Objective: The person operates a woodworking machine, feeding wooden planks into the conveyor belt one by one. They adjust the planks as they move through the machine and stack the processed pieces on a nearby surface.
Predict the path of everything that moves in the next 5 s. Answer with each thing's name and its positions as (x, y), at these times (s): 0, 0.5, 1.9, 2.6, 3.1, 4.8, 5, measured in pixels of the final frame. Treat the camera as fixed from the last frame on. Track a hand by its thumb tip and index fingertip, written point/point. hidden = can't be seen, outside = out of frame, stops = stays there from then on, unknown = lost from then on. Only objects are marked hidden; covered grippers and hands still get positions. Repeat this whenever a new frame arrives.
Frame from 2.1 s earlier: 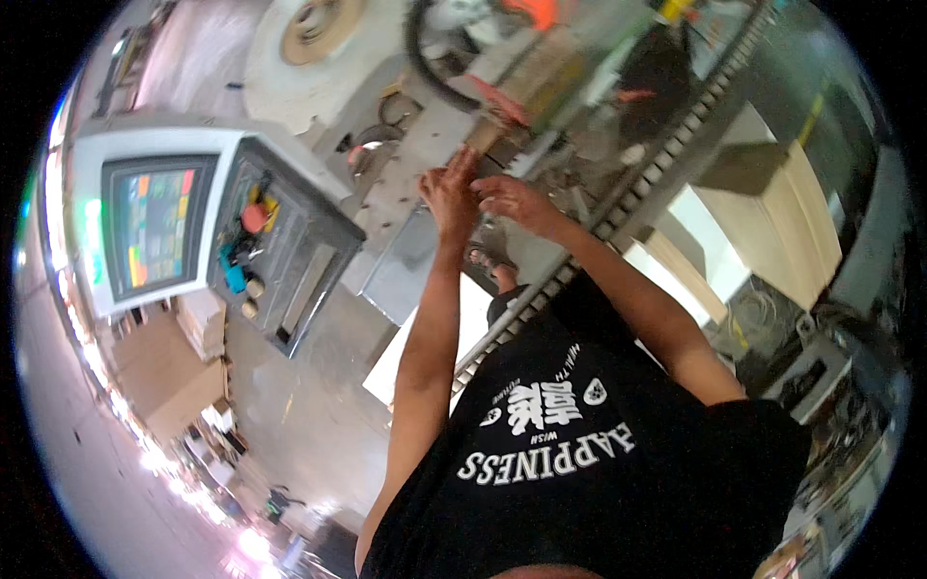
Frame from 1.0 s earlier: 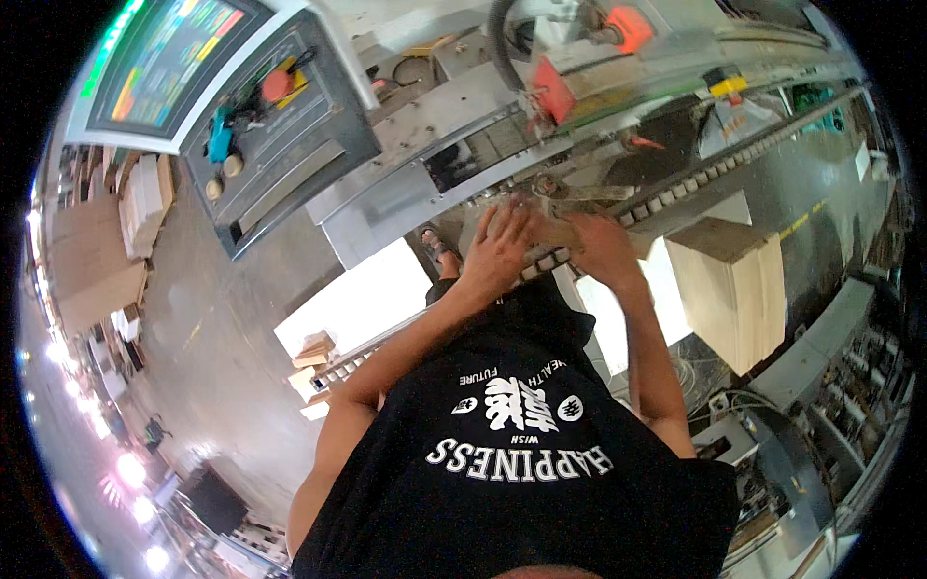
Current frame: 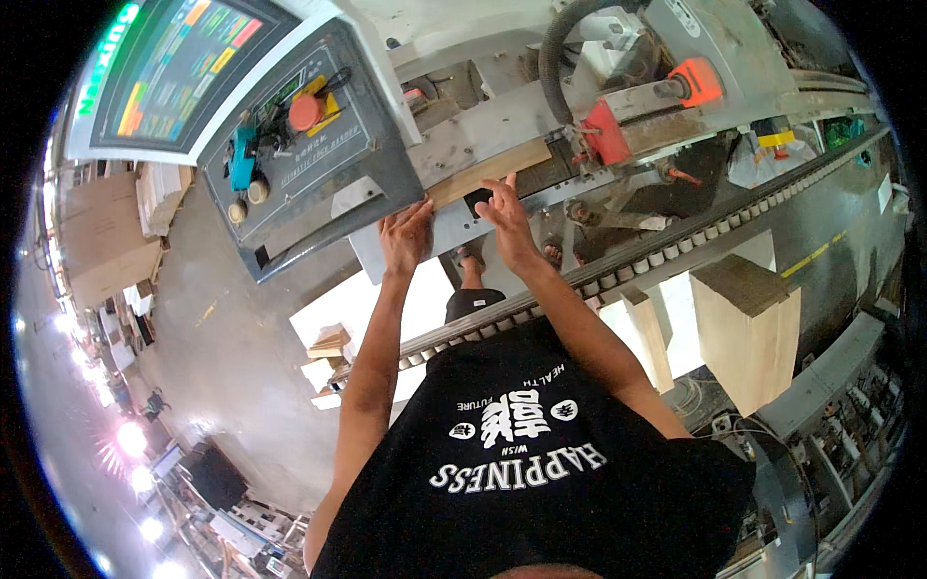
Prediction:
narrow wooden plank: (485, 174) (522, 160) hidden hidden hidden hidden hidden
narrow wooden plank: (643, 333) (643, 333) (627, 288) (486, 189) (482, 175) hidden hidden
narrow wooden plank: hidden hidden hidden (655, 336) (655, 336) (653, 319) (642, 317)
left hand: (426, 221)/(431, 203) (462, 201)/(475, 182) (610, 300)/(627, 277) (457, 222)/(440, 201) (433, 213)/(431, 197) (558, 256)/(571, 243) (591, 296)/(610, 271)
right hand: (479, 205)/(483, 177) (527, 184)/(527, 157) (636, 317)/(644, 291) (524, 237)/(529, 205) (487, 211)/(489, 175) (648, 336)/(658, 310) (619, 307)/(626, 273)

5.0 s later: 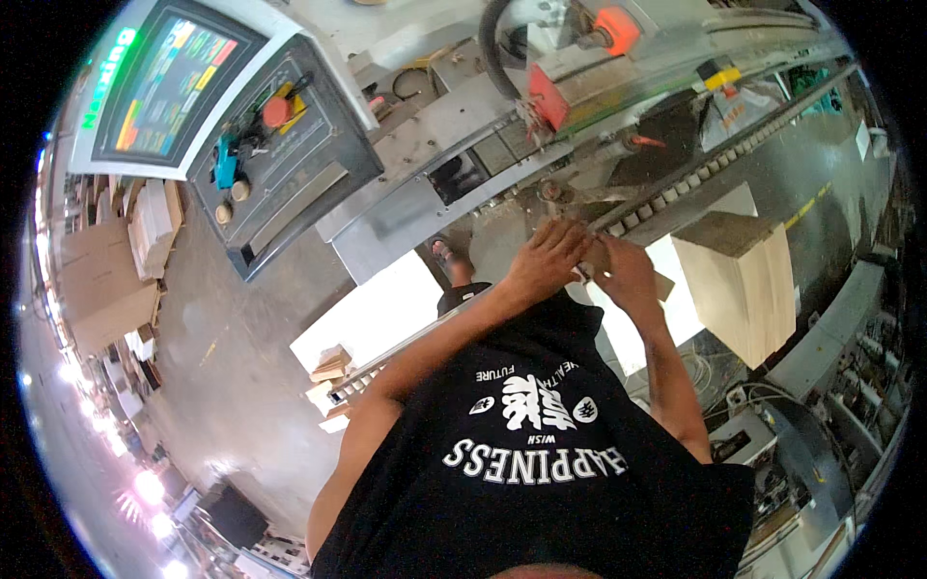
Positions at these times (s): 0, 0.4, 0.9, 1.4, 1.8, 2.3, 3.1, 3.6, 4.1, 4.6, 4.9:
narrow wooden plank: (616, 265) (460, 187) (439, 163) (458, 148) (484, 132) (501, 119) hidden hidden hidden hidden hidden
narrow wooden plank: hidden (635, 294) (635, 294) (635, 294) (635, 294) (635, 294) (615, 262) (490, 197) (448, 163) (443, 168) (467, 149)
left hand: (570, 264)/(584, 236) (441, 224)/(425, 200) (401, 218)/(400, 198) (412, 215)/(418, 190) (460, 185)/(468, 156) (479, 150)/(476, 139) (587, 262)/(596, 237) (458, 228)/(442, 209) (427, 192)/(414, 182) (404, 211)/(409, 196) (423, 203)/(432, 185)
right hand: (600, 272)/(601, 239) (518, 237)/(521, 202) (441, 200)/(447, 171) (467, 187)/(469, 163) (491, 165)/(496, 146) (573, 248)/(591, 215) (615, 285)/(625, 261) (572, 238)/(579, 197) (485, 192)/(485, 174) (442, 180)/(452, 160) (470, 162)/(480, 152)

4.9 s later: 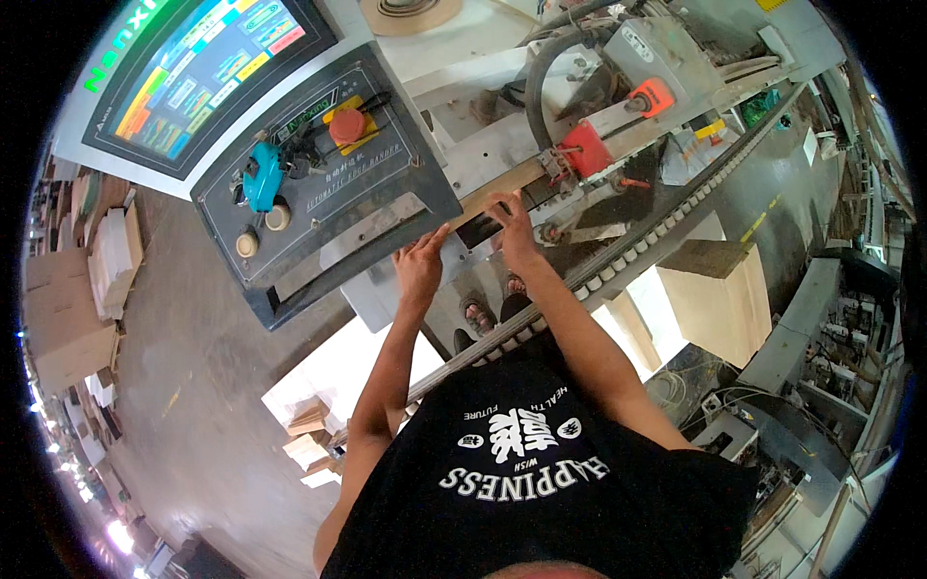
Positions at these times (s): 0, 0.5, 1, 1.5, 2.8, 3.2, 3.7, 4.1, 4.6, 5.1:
narrow wooden plank: (490, 194) (519, 182) hidden hidden hidden hidden hidden hidden hidden hidden
narrow wooden plank: (633, 329) (633, 329) (633, 329) (635, 325) (473, 207) (499, 189) (525, 173) (529, 168) hidden hidden
narrow wooden plank: hidden hidden hidden hidden (640, 324) (640, 324) (640, 324) (640, 324) (640, 305) (577, 293)
left hand: (434, 248)/(445, 229) (490, 206)/(494, 190) (465, 216)/(464, 211) (434, 279)/(430, 273) (440, 240)/(438, 224) (451, 240)/(463, 216) (502, 197)/(505, 182) (481, 215)/(481, 209) (505, 272)/(507, 261) (554, 293)/(561, 265)
right hand: (487, 207)/(492, 197) (519, 236)/(524, 219) (612, 327)/(643, 305) (640, 334)/(642, 330) (469, 220)/(475, 200) (502, 204)/(499, 189) (520, 227)/(522, 212) (621, 312)/(641, 288) (638, 321)/(653, 304) (583, 293)/(591, 268)

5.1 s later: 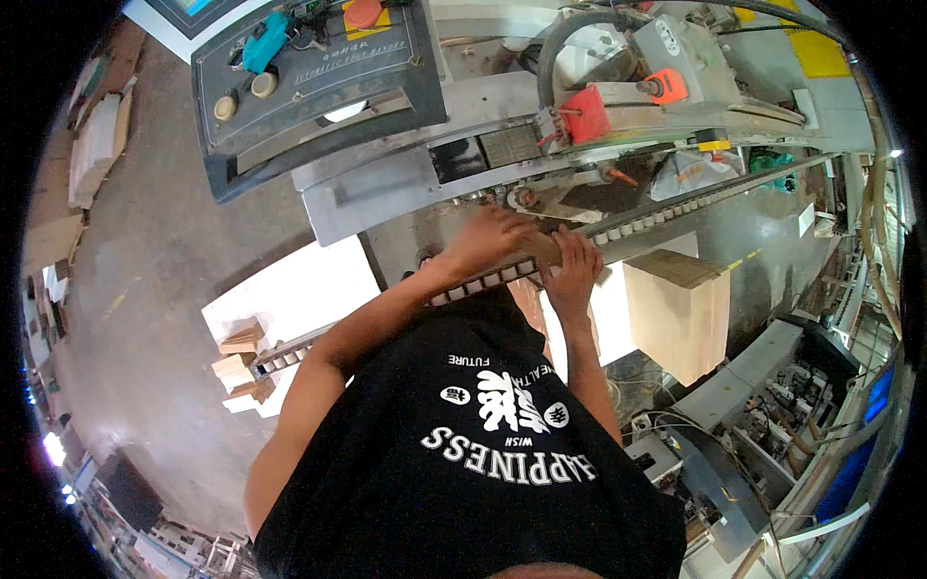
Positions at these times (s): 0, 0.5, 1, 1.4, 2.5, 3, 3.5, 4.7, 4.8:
narrow wooden plank: (542, 246) (460, 168) (449, 142) (466, 136) (517, 124) hidden hidden hidden hidden
narrow wooden plank: hidden (581, 306) (581, 306) (581, 306) (581, 306) (575, 300) (584, 281) (441, 147) (441, 147)
left hand: (515, 253)/(530, 227) (428, 191)/(420, 167) (388, 180)/(397, 164) (395, 183)/(406, 165) (478, 149)/(486, 140) (414, 233)/(417, 228) (550, 285)/(571, 265) (392, 180)/(393, 166) (383, 186)/(386, 172)
right hand: (545, 262)/(559, 238) (478, 207)/(487, 189) (447, 169)/(453, 149) (467, 165)/(471, 145) (585, 257)/(603, 241) (566, 314)/(582, 301) (576, 297)/(591, 272) (447, 160)/(451, 145) (445, 161)/(449, 145)

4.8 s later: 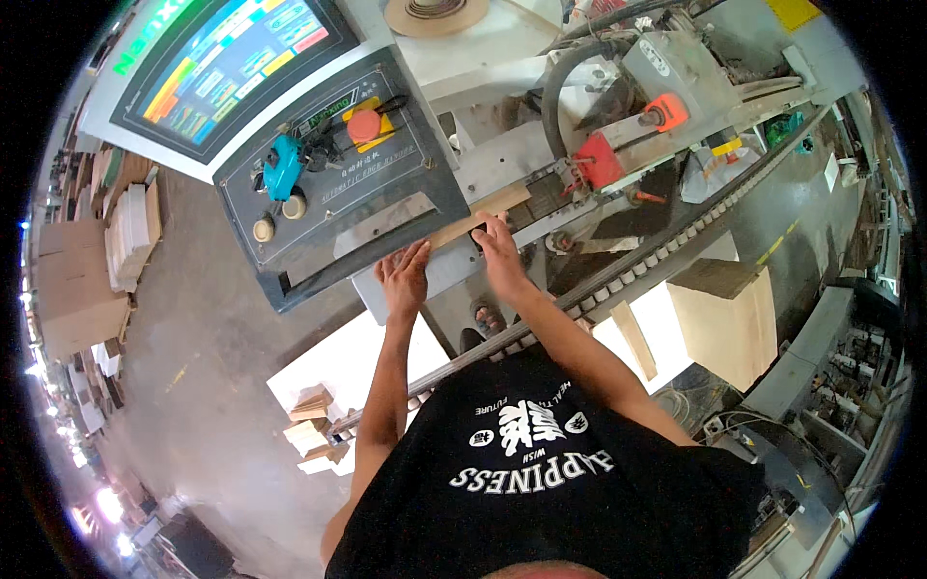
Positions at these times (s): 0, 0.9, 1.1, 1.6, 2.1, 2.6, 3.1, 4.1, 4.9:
narrow wooden plank: (472, 219) (529, 189) (526, 189) (554, 184) hidden hidden hidden hidden hidden
narrow wooden plank: (633, 339) (633, 339) (633, 339) (633, 339) (629, 334) (648, 319) (590, 287) (474, 214) (524, 189)
left hand: (427, 259)/(427, 245) (493, 218)/(504, 200) (489, 219)/(502, 200) (522, 199)/(533, 181) (479, 215)/(479, 210) (487, 274)/(488, 268) (571, 304)/(578, 271) (435, 250)/(430, 232) (480, 226)/(497, 205)
right hand: (479, 229)/(480, 210) (540, 234)/(548, 209) (577, 250)/(582, 238) (632, 268)/(640, 264) (614, 338)/(634, 318) (645, 334)/(657, 321) (590, 302)/(597, 272) (475, 227)/(478, 209) (528, 206)/(529, 192)

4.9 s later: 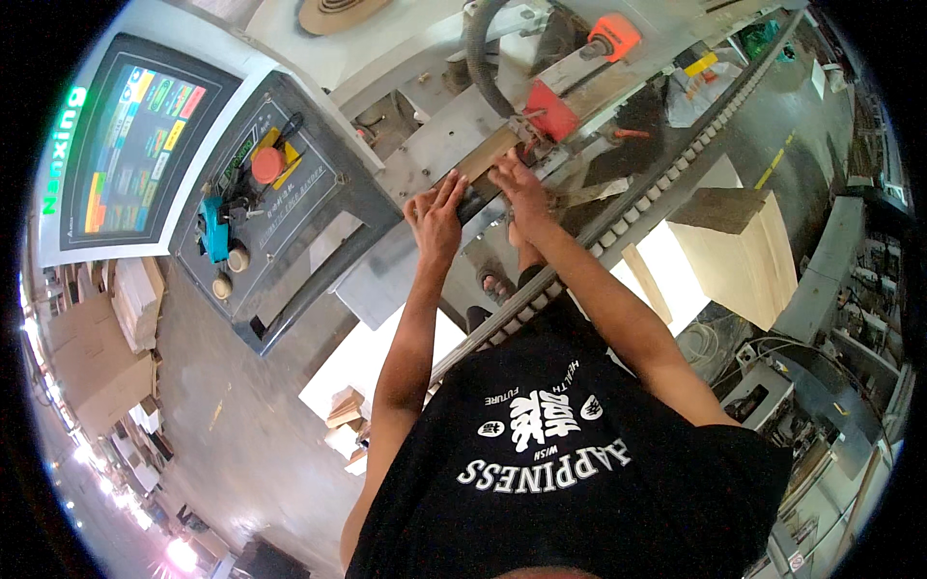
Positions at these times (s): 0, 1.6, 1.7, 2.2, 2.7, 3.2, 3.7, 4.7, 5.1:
narrow wooden plank: (647, 284) (626, 278) (594, 272) (436, 216) (424, 214) (460, 175) (479, 160) hidden hidden
left hand: (449, 206)/(461, 180) (585, 268)/(599, 245) (548, 267)/(556, 245) (418, 258)/(406, 247) (395, 258)/(394, 244) (426, 234)/(434, 207) (458, 199)/(466, 173) (412, 242)/(398, 239) (398, 235)/(385, 232)
right hand: (491, 175)/(491, 159) (619, 278)/(628, 254) (592, 272)/(596, 250) (494, 226)/(495, 204) (439, 225)/(436, 196) (478, 185)/(478, 160) (521, 233)/(523, 207) (531, 246)/(542, 244) (546, 260)/(548, 255)

